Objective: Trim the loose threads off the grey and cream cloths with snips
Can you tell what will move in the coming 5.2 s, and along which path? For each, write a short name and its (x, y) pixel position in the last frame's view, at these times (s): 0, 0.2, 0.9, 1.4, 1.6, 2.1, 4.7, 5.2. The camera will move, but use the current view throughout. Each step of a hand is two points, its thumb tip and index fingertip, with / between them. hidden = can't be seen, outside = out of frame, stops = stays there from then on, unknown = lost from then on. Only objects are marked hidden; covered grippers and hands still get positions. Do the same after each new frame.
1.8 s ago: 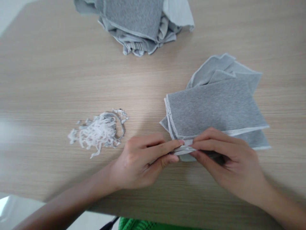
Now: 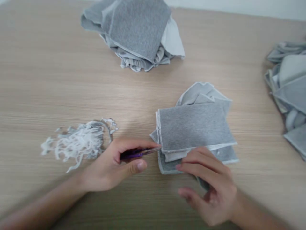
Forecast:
purple-handled thread snips: (141, 153) (139, 152) (133, 163) (53, 134) (12, 120) outside outside (16, 124)
folded grey and cream cloth: (194, 133) (194, 133) (194, 133) (194, 133) (194, 133) (194, 133) hidden (135, 9)
tiny white thread snippet: (218, 152) (218, 152) (216, 152) (248, 165) (167, 161) (59, 143) hidden hidden
left hand: (150, 162)/(161, 149) (152, 160)/(162, 152) (142, 166)/(157, 162) unknown
right hand: (180, 182)/(177, 172) (220, 152)/(215, 154) (218, 156)/(217, 154) (251, 168)/(257, 164) (173, 160)/(169, 167) (83, 134)/(63, 147) unknown

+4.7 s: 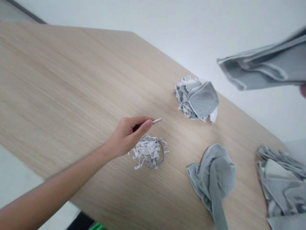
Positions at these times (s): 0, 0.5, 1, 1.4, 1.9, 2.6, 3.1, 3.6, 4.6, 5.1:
purple-handled thread snips: (149, 124) (151, 129) (152, 128) (163, 135) (217, 196) (227, 195) (225, 196) (226, 200) (235, 200) (232, 204)
crumpled grey cloth with white edging: (213, 176) (213, 176) (213, 176) (215, 178) (227, 180) (226, 175) (224, 175) (223, 181) (226, 182) (225, 183)
left hand: (154, 123)/(156, 126) (158, 130)/(158, 130) (158, 128)/(155, 125) (172, 138)/(166, 132) (231, 215)/(230, 197) (234, 207)/(234, 203) (228, 202)/(230, 204) (229, 207)/(231, 210) (251, 214)/(240, 210) (245, 218)/(241, 209)

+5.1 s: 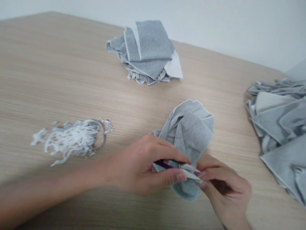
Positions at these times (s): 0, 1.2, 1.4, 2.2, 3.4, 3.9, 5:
purple-handled thread snips: (178, 167) (183, 176) (184, 176) (187, 176) (186, 172) (185, 169) (183, 169)
left hand: (189, 180)/(194, 168) (191, 193)/(195, 175) (190, 191)/(195, 172) (190, 189)/(193, 167) (188, 180)/(191, 172) (187, 179)/(192, 170) (189, 176)/(189, 171)
right hand: (195, 178)/(199, 181) (198, 181)/(204, 185) (198, 181)/(204, 184) (197, 182)/(204, 184) (195, 178)/(203, 181) (192, 174)/(195, 172) (193, 176)/(195, 179)

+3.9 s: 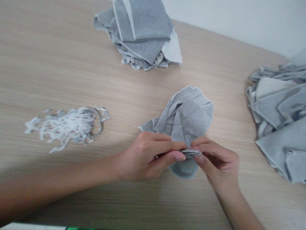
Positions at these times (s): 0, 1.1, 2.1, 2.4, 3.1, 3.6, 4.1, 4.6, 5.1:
purple-handled thread snips: (183, 152) (181, 152) (179, 152) (177, 150) (166, 134) (174, 145) (139, 121) (89, 86) (26, 108)
crumpled grey cloth with white edging: (184, 125) (186, 128) (187, 128) (186, 127) (189, 127) (185, 127) (187, 128) (185, 131) (182, 133)
left hand: (185, 161)/(190, 153) (187, 157)/(187, 154) (186, 157)/(186, 154) (183, 155)/(185, 153) (182, 146)/(179, 144) (188, 156)/(182, 156) unknown
right hand: (190, 156)/(193, 154) (191, 158)/(193, 161) (189, 159)/(191, 162) (189, 159)/(191, 161) (187, 158)/(189, 161) (181, 158)/(181, 164) (181, 159)/(183, 165) (182, 159)/(182, 165) (181, 163)/(181, 161)

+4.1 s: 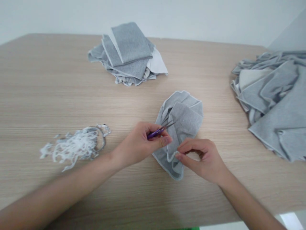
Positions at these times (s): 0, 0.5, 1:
purple-handled thread snips: (134, 129) (89, 109) (43, 136)

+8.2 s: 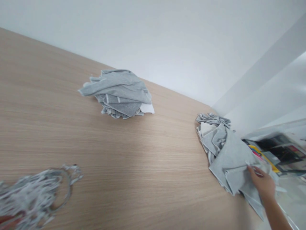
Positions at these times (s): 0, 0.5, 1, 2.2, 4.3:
small curled white thread scrap: (248, 164) (261, 160) (154, 153) (76, 180) (76, 180)
right hand: (248, 167)/(251, 170) (263, 163)/(263, 167) (159, 158)/(157, 161) (164, 155)/(162, 150) (244, 161)/(247, 165)

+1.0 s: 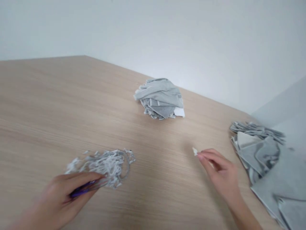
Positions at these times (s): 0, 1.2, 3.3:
small curled white thread scrap: (195, 151) (146, 157) (146, 157)
right hand: (198, 158)/(196, 160) (201, 156)/(198, 152) outside

